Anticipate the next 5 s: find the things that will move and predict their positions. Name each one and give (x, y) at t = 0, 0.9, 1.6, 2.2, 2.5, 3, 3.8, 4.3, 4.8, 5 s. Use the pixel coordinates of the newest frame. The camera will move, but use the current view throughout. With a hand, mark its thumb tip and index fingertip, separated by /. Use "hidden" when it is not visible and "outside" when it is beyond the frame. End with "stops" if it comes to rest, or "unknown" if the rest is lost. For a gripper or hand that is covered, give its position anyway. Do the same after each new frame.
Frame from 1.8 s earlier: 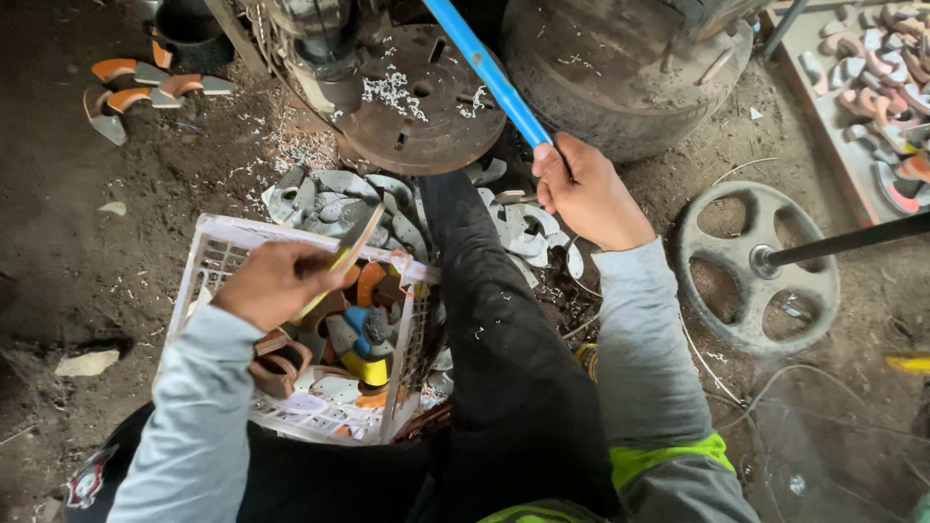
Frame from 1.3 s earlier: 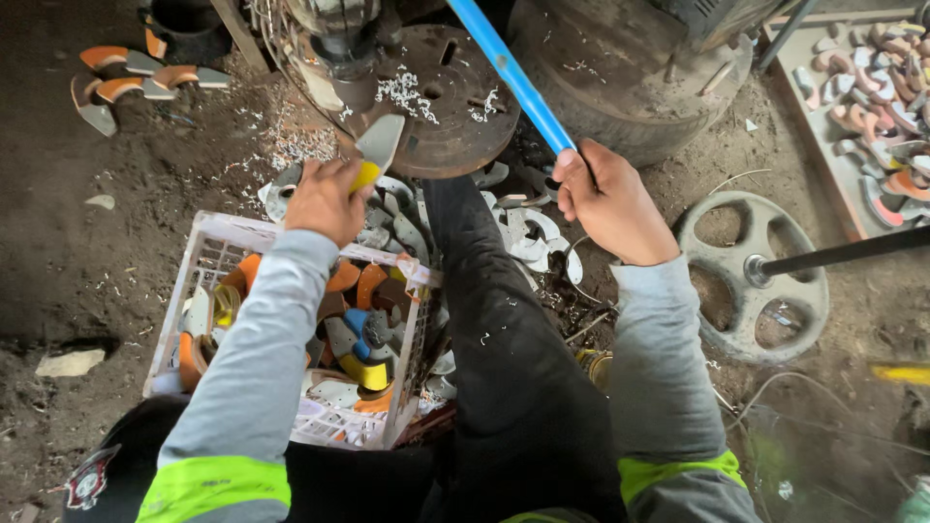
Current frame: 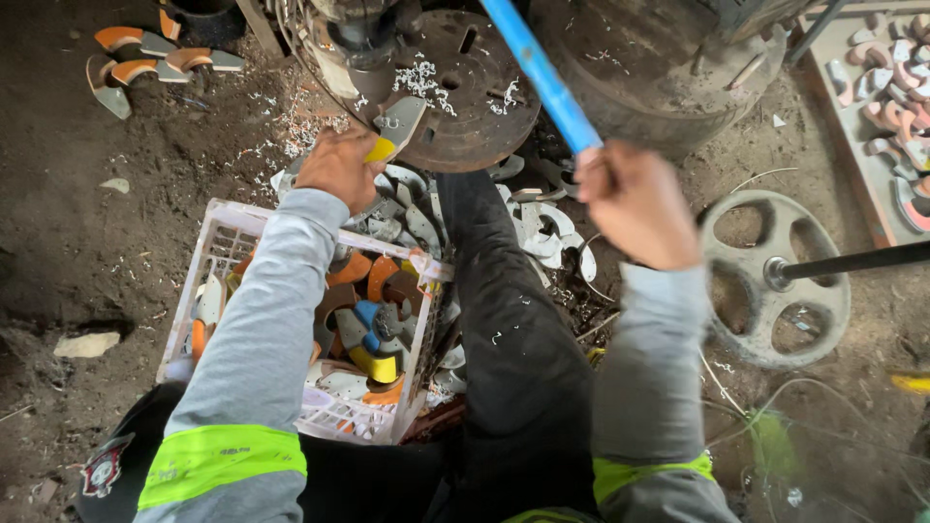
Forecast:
blue drill press lever handle: (541, 76) (495, 68) (539, 64) (544, 70) (546, 75) (522, 69) (534, 68) (521, 72) (537, 44) (548, 35)
left hand: (379, 166)/(376, 142) (377, 165)/(373, 144) (372, 157)/(369, 131) (368, 157)/(368, 133) (370, 158)/(369, 131) (370, 159)/(366, 133) (369, 155)/(366, 126) (369, 158)/(365, 138) (358, 164)/(362, 134) (378, 169)/(376, 147)
right hand: (591, 163)/(589, 182) (519, 147)/(526, 162) (591, 151)/(590, 178) (592, 155)/(589, 183) (592, 159)/(590, 182) (567, 165)/(569, 182) (582, 158)/(585, 187) (555, 160)/(561, 183) (612, 148)/(620, 180) (617, 136)/(621, 169)

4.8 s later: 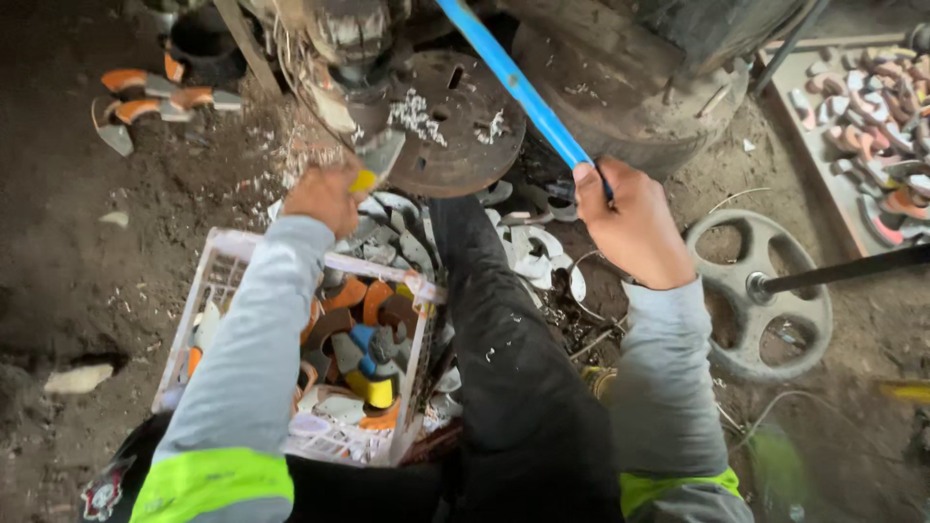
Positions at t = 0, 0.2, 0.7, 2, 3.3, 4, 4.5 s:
blue drill press lever handle: (514, 83) (523, 74) (494, 89) (506, 93) (510, 81) (510, 78) (479, 85)
yellow and grey curved piece: (372, 169) (386, 167) (386, 168) (347, 199) (359, 205) (366, 184) (366, 182)
left hand: (352, 193)/(355, 165) (371, 197)/(369, 178) (374, 197)/(372, 172) (340, 226)/(327, 192) (367, 226)/(339, 178) (373, 205)/(350, 153) (370, 203)/(351, 151)
right hand: (585, 172)/(596, 200) (588, 161)/(595, 190) (547, 186)/(552, 207) (562, 181)/(570, 211) (577, 162)/(573, 179) (582, 164)/(576, 184) (521, 178)/(525, 190)

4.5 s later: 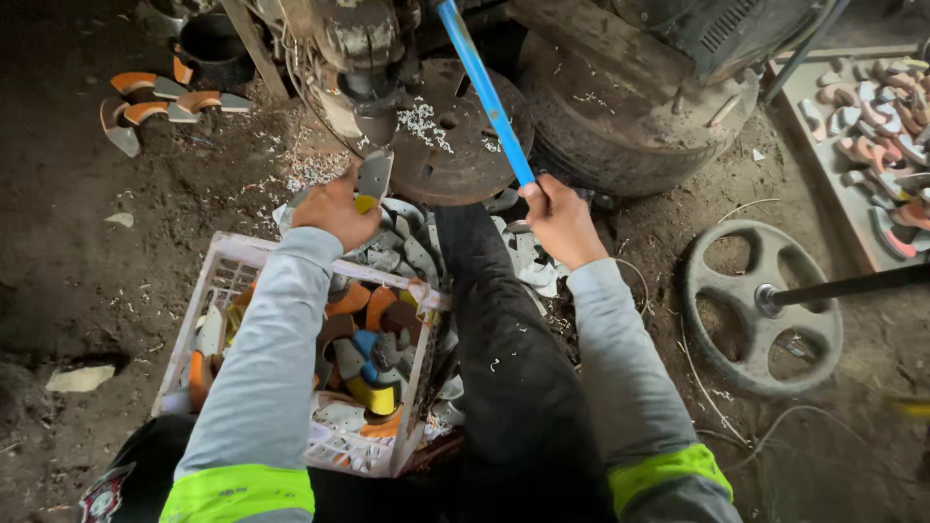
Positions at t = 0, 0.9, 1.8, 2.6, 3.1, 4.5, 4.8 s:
blue drill press lever handle: (485, 92) (513, 91) (496, 98) (481, 92) (509, 92) (522, 109) (515, 112)
yellow and grey curved piece: (371, 189) (368, 189) (371, 188) (366, 191) (364, 189) (381, 173) (381, 174)
left hand: (374, 210)/(356, 158) (374, 214)/(354, 159) (371, 213)/(349, 160) (372, 215)/(353, 175) (370, 211)/(355, 174) (389, 194)/(360, 181) (391, 195)/(360, 180)
right hand: (528, 186)/(531, 197) (584, 184)/(581, 205) (548, 192)/(549, 207) (524, 187)/(532, 197) (574, 172)/(576, 197) (576, 188)/(576, 217) (561, 192)/(563, 217)

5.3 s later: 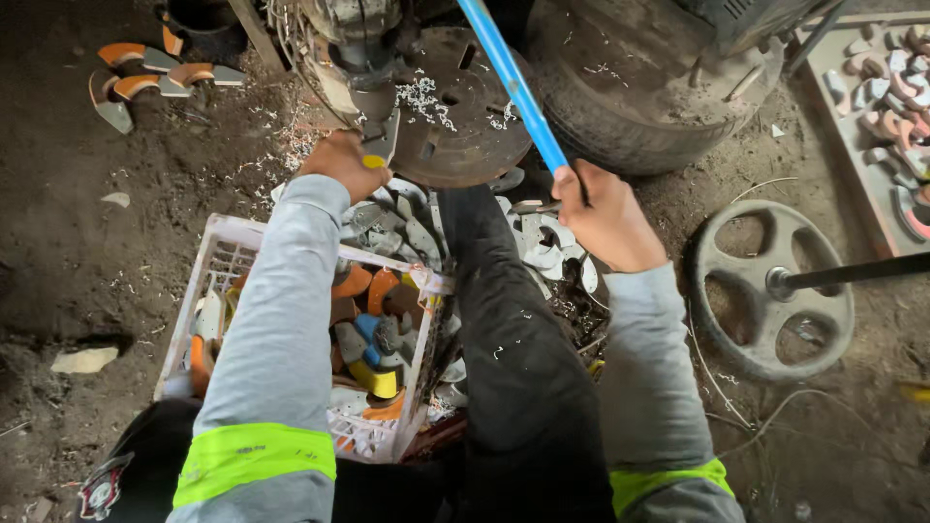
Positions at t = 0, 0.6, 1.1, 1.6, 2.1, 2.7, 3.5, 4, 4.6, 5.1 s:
yellow and grey curved piece: (378, 151) (380, 149) (372, 148) (370, 261) (379, 303) (385, 316) (381, 306) (388, 305) (421, 283) (359, 180)
left hand: (387, 174)/(355, 154) (386, 167)/(358, 140) (378, 174)/(346, 160) (384, 247)/(376, 244) (389, 245)/(397, 286) (400, 279)/(420, 296) (397, 281)/(398, 269) (397, 292)/(406, 262) (408, 274)/(425, 247) (347, 173)/(357, 182)
right hand: (561, 169)/(562, 194) (542, 173)/(543, 193) (567, 168)/(571, 195) (583, 169)/(587, 189) (579, 172)/(585, 193) stops

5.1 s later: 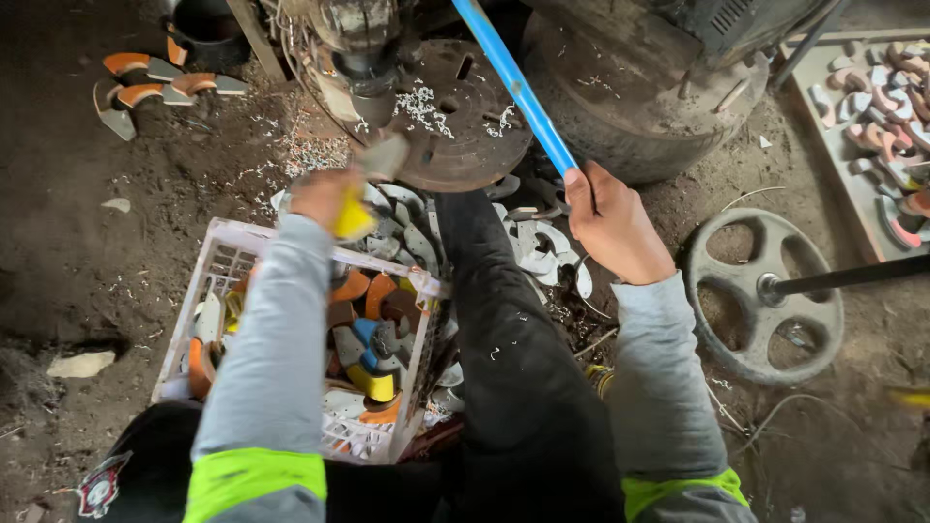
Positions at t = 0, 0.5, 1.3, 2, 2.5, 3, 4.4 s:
blue drill press lever handle: (516, 86) (520, 91) (523, 95) (515, 95) (528, 93) (514, 99) (515, 105)
yellow and grey curved piece: (363, 185) (332, 198) (379, 167) (379, 168) (369, 160) (371, 156) (356, 186)
left hand: (352, 177)/(361, 186) (321, 196)/(334, 191) (369, 161)/(375, 170) (371, 160)/(379, 168) (361, 155)/(364, 158) (363, 149)/(367, 150) (350, 182)/(358, 185)
right hand: (573, 174)/(579, 197) (574, 170)/(583, 192) (574, 177)/(576, 206) (555, 177)/(553, 199) (587, 173)/(591, 206) (545, 178)/(546, 199) (555, 181)/(557, 205)

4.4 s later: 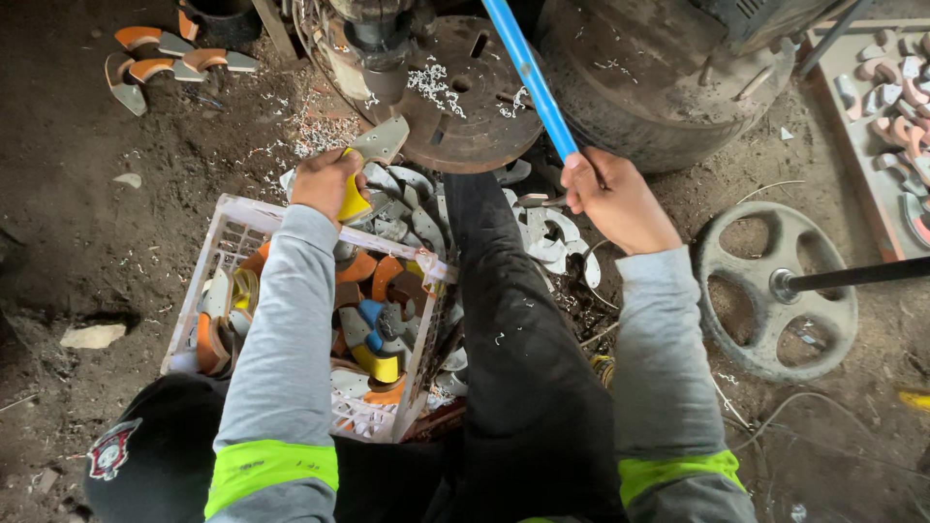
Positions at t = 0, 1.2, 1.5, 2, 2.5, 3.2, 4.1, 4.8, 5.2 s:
blue drill press lever handle: (532, 78) (547, 82) (557, 91) (564, 108) (557, 97) (546, 74) (538, 73) (520, 79) (522, 82)
yellow and grey curved piece: (363, 160) (356, 235) (356, 229) hidden hidden hidden hidden hidden hidden
orange and grey curved piece: (313, 286) (313, 286) (313, 286) (313, 286) (313, 286) (315, 279) (398, 139) stops
left hand: (357, 155)/(365, 159) (336, 189)/(348, 226) (341, 202)/(330, 241) (76, 492)/(54, 476) (282, 333)/(266, 312) (316, 271)/(284, 261) (388, 174)/(384, 145) stops
right hand: (570, 161)/(571, 186) (587, 162)/(586, 190) (592, 159)/(587, 189) (594, 157)/(590, 187) (591, 155)/(589, 186) (589, 159)/(587, 188) (585, 156)/(580, 185) (534, 170)/(548, 178) (551, 161)/(548, 181)

